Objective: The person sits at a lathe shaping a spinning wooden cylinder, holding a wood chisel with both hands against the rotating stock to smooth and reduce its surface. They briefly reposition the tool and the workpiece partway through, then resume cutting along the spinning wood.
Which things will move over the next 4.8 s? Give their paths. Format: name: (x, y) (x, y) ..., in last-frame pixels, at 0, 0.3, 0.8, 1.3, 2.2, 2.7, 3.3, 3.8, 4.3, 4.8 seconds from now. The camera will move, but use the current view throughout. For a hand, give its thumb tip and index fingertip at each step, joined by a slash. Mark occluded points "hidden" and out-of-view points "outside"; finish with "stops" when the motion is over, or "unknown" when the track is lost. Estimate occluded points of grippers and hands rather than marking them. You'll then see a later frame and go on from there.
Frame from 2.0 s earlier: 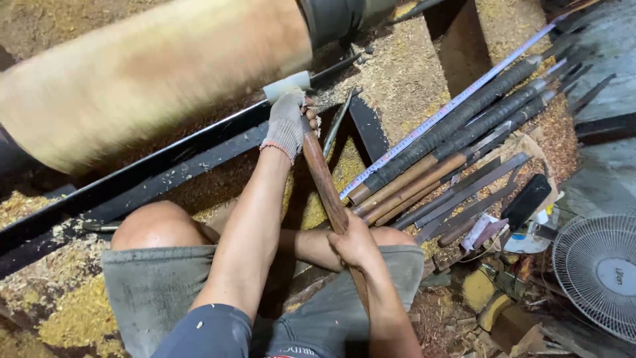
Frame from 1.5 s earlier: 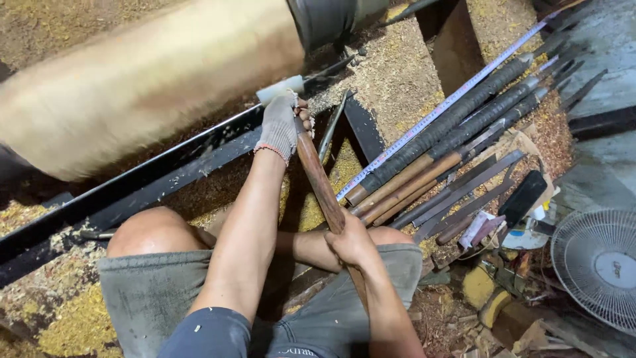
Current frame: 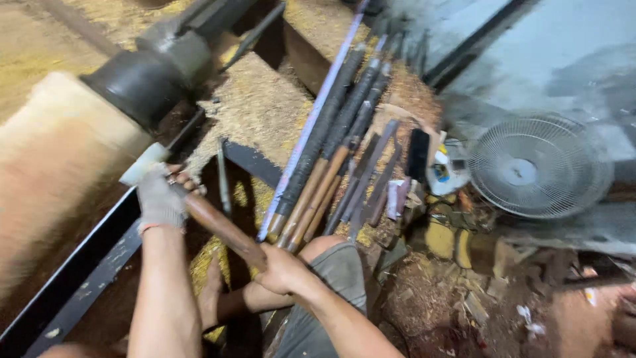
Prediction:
long wooden-handled chisel: (227, 233) (240, 227) (240, 226) stops
left hand: (162, 163)/(175, 170) (179, 159)/(186, 165) (179, 160)/(189, 164) (186, 157)/(196, 163) (178, 159)/(189, 164) (185, 153)/(195, 161) (185, 155)/(195, 160) (189, 156)/(194, 162) (181, 158)/(193, 164) (184, 158)/(194, 164)
right hand: (259, 275)/(260, 256) (269, 271)/(266, 247) (270, 268)/(265, 247) stops

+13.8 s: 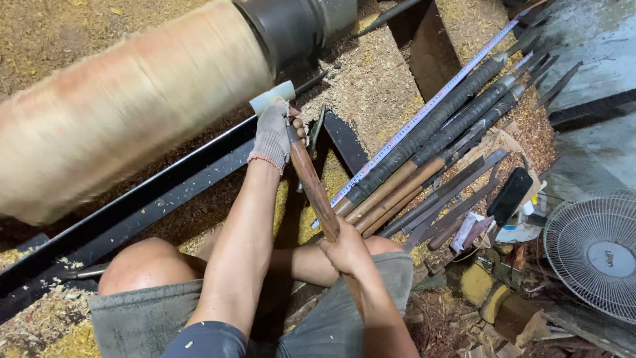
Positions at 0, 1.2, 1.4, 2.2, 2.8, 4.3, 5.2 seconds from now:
long wooden-handled chisel: (315, 190) (317, 189) (316, 190) (308, 194) (304, 195) (292, 201) (286, 203)
left hand: (287, 104)/(293, 112) (289, 102)/(297, 111) (288, 102)/(295, 111) (272, 109)/(280, 118) (266, 114)/(273, 120) (247, 122)/(252, 128) (234, 126)/(241, 133)
right hand: (323, 242)/(325, 218) (324, 240)/(326, 219) (324, 240)/(326, 217) (320, 246)/(319, 221) (317, 246)/(320, 223) (311, 250)/(311, 226) (307, 250)/(308, 224)

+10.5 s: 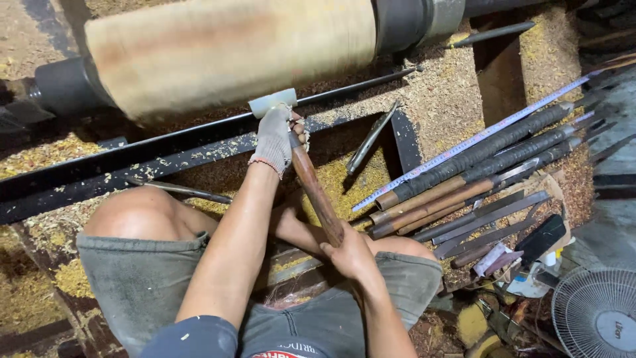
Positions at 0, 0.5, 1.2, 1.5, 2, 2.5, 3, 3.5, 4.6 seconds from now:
left hand: (293, 110)/(296, 114) (286, 108)/(289, 113) (290, 106)/(294, 112) (281, 111)/(286, 116) (284, 109)/(288, 115) (280, 110)/(286, 116) (277, 108)/(283, 114) stops

